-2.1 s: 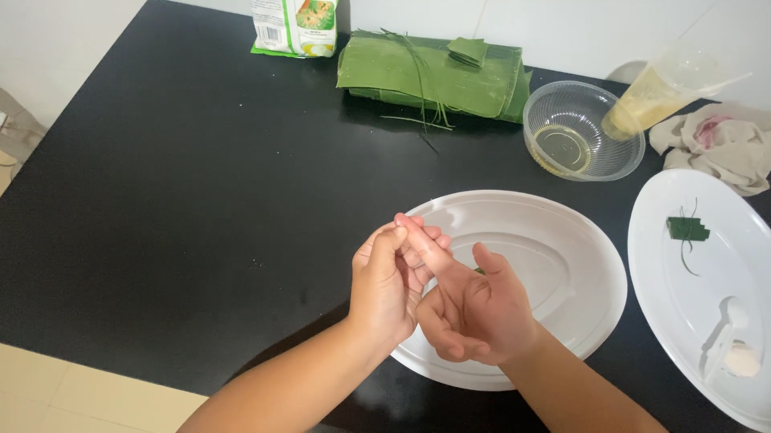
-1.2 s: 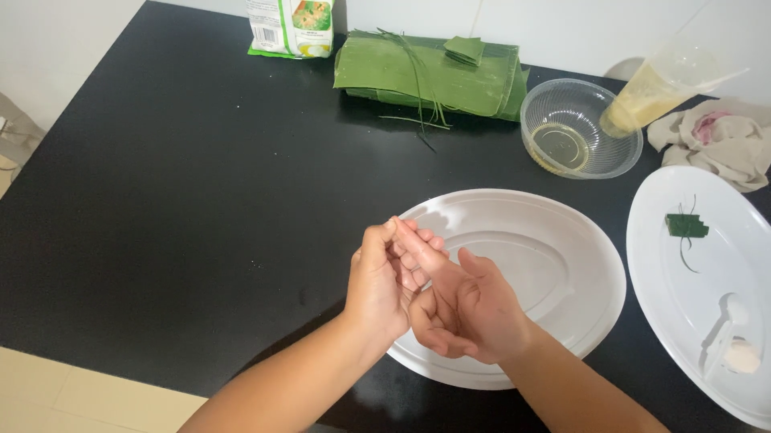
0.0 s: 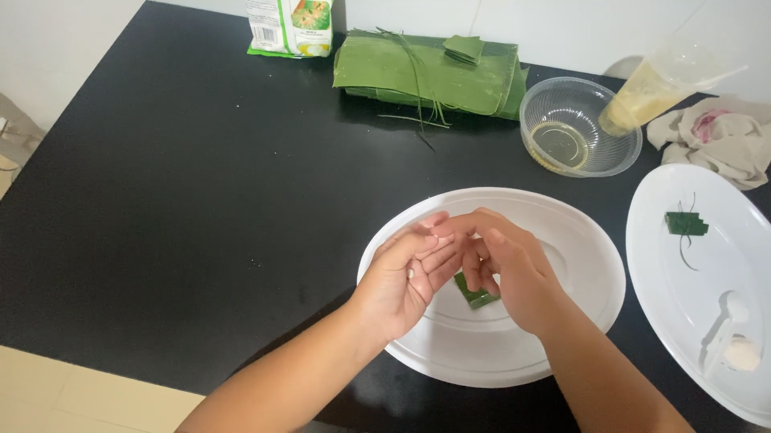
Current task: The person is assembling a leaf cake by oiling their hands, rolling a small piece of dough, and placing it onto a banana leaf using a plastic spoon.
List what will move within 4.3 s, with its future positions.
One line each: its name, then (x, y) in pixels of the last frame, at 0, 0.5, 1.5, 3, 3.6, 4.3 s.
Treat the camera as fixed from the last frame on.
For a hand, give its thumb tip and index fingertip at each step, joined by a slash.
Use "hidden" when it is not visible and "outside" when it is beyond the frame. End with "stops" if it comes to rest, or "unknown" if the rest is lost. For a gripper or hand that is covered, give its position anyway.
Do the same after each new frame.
left hand: (437, 235)/(447, 212) (366, 211)/(423, 198) (355, 213)/(433, 198) (379, 230)/(467, 217) (381, 230)/(466, 217) (445, 262)/(493, 252)
right hand: (492, 223)/(445, 244) (449, 258)/(407, 248) (435, 315)/(427, 228) (408, 379)/(428, 251) (407, 427)/(388, 299) (419, 354)/(404, 243)

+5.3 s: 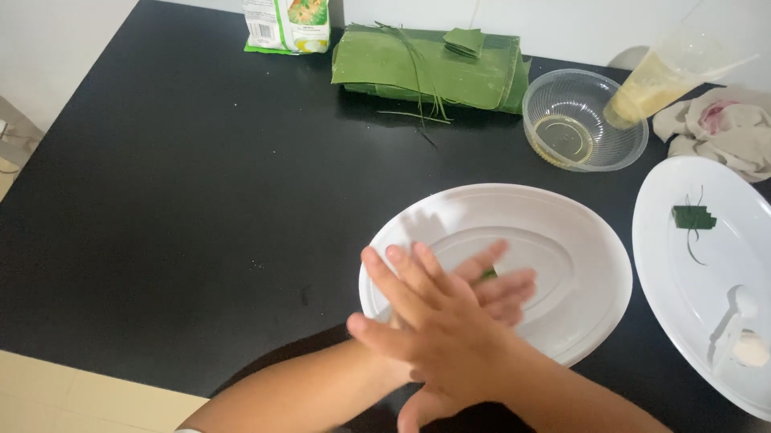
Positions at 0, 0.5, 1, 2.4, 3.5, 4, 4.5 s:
small white dough piece: hidden hidden (443, 298) hidden (426, 271) (420, 276) (414, 281)
left hand: (442, 257)/(500, 242) (380, 228)/(479, 220) (398, 227)/(498, 241) (394, 214)/(451, 213) (382, 218)/(436, 217) (379, 220)/(438, 213) (373, 215)/(449, 206)
right hand: outside/(357, 316) outside/(340, 320) (559, 307)/(470, 211) (474, 323)/(456, 259) (412, 386)/(436, 264) (432, 390)/(424, 264) (545, 366)/(482, 241)

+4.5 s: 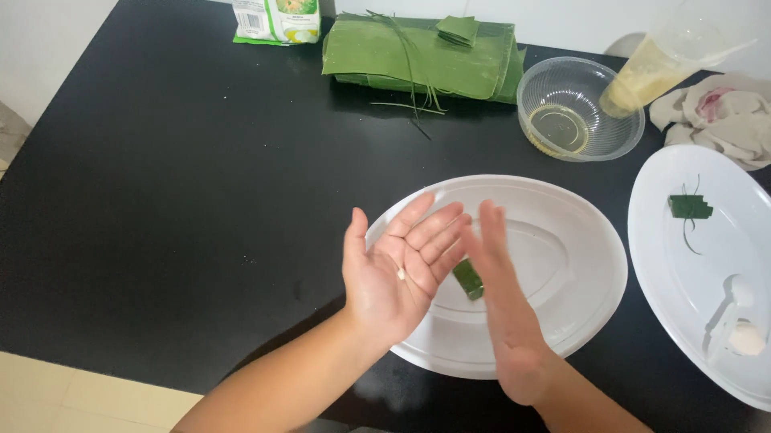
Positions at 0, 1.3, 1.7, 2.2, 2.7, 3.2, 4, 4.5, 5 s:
small white dough piece: (401, 274) (409, 252) (413, 251) (422, 255) (418, 258) (417, 259) hidden hidden (486, 273)
white plastic spoon: (730, 314) (730, 314) (730, 314) (730, 314) (767, 313) (490, 270) (476, 306) (516, 282) (538, 291)
left hand: (359, 208)/(436, 198) (354, 202)/(434, 180) (358, 204)/(435, 179) (368, 205)/(445, 182) (360, 210)/(437, 182) (370, 214)/(431, 183) (396, 229)/(387, 181) (392, 219)/(420, 177) (474, 311)/(465, 252)
right hand: (526, 361)/(467, 233) (500, 261)/(481, 236) (490, 257)/(487, 268) (740, 261)/(767, 289) (753, 274)/(752, 283) (482, 281)/(473, 290) (459, 294)/(471, 328) (505, 272)/(503, 294) (529, 289)/(552, 317)

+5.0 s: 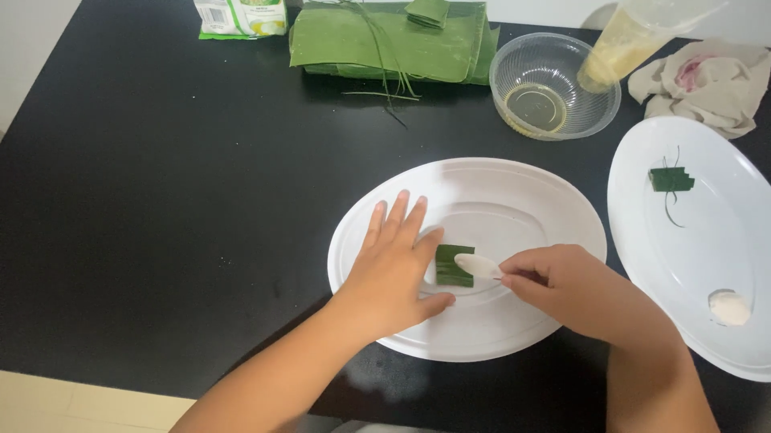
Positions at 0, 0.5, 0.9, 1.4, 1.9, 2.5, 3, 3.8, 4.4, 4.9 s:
small white dough piece: (461, 261) (463, 263) (472, 250) (496, 209) (444, 212) (422, 225) (423, 227) (422, 234) (429, 238) (436, 244)
small oiled banana leaf square: (454, 266) (456, 274) (459, 278) (449, 259) (414, 223) (421, 233) (421, 230) (423, 234) (430, 238) (437, 243)
white plastic spoon: (506, 277) (508, 278) (527, 265) (540, 241) (488, 242) (468, 253) (471, 247) (488, 240) (534, 218) (511, 227)
left hand: (451, 300)/(440, 240) (447, 294)/(443, 262) (443, 294)/(457, 263) (437, 261)/(449, 240) (407, 215)/(423, 205) (429, 230)/(429, 210) (402, 219)/(425, 205) (393, 217)/(429, 218) (404, 226)/(437, 221) (414, 228)/(440, 223)
right hand: (504, 274)/(528, 301) (507, 275)/(507, 302) (528, 269)/(530, 294) (533, 238)/(535, 272) (489, 247)/(478, 242) (469, 257)/(458, 248) (472, 256)/(465, 246) (485, 247)/(482, 230) (532, 225)/(513, 218) (531, 228)/(507, 239)

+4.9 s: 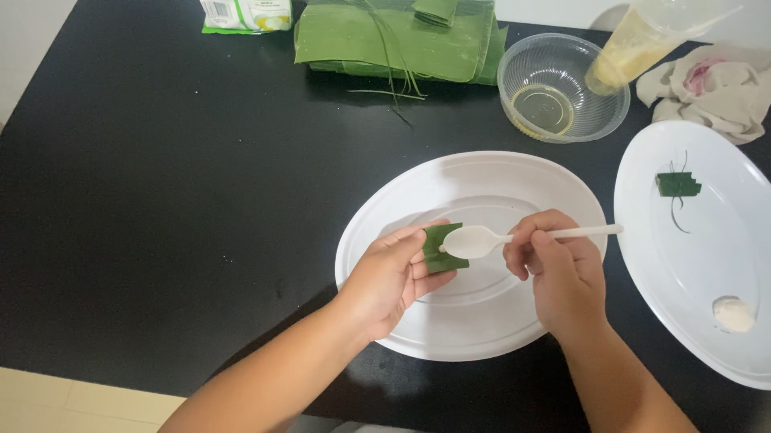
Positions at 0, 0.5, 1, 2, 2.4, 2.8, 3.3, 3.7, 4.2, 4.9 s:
small white dough piece: (442, 248) (444, 249) (445, 242) (442, 243) (442, 241) (445, 244) (437, 238) (454, 245) (459, 245) (478, 263)
small oiled banana leaf square: (445, 248) (446, 247) (443, 241) (439, 241) (440, 240) (442, 241) (431, 238) (449, 245) (452, 246) (476, 271)
white plastic spoon: (524, 236) (523, 237) (534, 228) (523, 242) (536, 240) (537, 241) (547, 231) (532, 232) (523, 233) (541, 222)
left hand: (421, 232)/(447, 226) (421, 233)/(449, 226) (416, 223)/(449, 223) (413, 226)/(442, 219) (412, 227)/(439, 218) (414, 230)/(441, 217) (406, 224)/(432, 207) (422, 227)/(448, 211) (425, 231)/(455, 218) (448, 261)/(480, 253)
right hand: (539, 233)/(515, 244) (536, 237)/(509, 248) (548, 229)/(520, 229) (533, 236)/(505, 251) (547, 235)/(518, 244) (548, 238)/(517, 245) (542, 229)/(523, 222) (482, 254)/(517, 249) (474, 264)/(509, 252) (500, 248)/(528, 247)

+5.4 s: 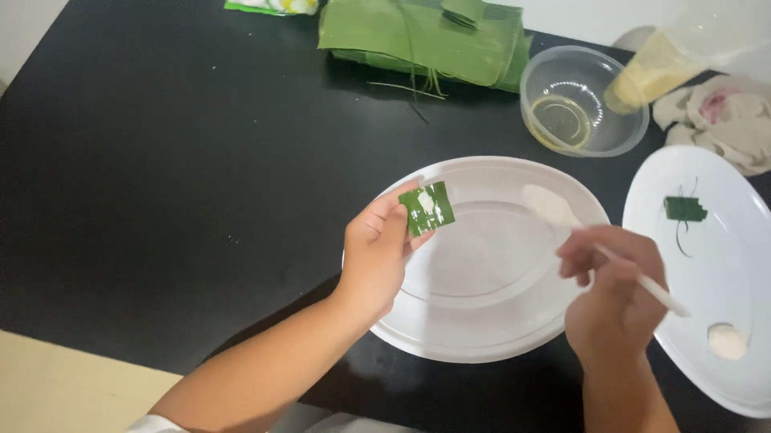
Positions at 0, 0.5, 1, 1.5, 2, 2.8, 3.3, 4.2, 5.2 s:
small white dough piece: (426, 202) (433, 212) (432, 211) (428, 213) (428, 214) (427, 215) (428, 216) (437, 219) (439, 225)
small oiled banana leaf square: (426, 208) (432, 220) (430, 219) (427, 219) (427, 218) (425, 218) (427, 219) (437, 225) (441, 227)
white plastic spoon: (594, 244) (488, 288) (473, 285) (475, 284) (464, 289) (483, 283) (471, 288) (474, 285) (518, 260)
left hand: (399, 207)/(424, 186) (406, 221)/(406, 178) (406, 220)/(413, 178) (403, 218)/(409, 181) (400, 216)/(410, 181) (402, 217)/(410, 181) (401, 218)/(412, 182) (414, 226)/(423, 187) (413, 224)/(423, 188)
right hand: (622, 267)/(579, 233) (474, 295)/(475, 279) (466, 277)/(461, 276) (463, 283)/(461, 276) (456, 285)/(451, 281) (479, 285)/(468, 279) (467, 280)/(457, 278) (467, 276)/(463, 274) (531, 264)/(506, 269)

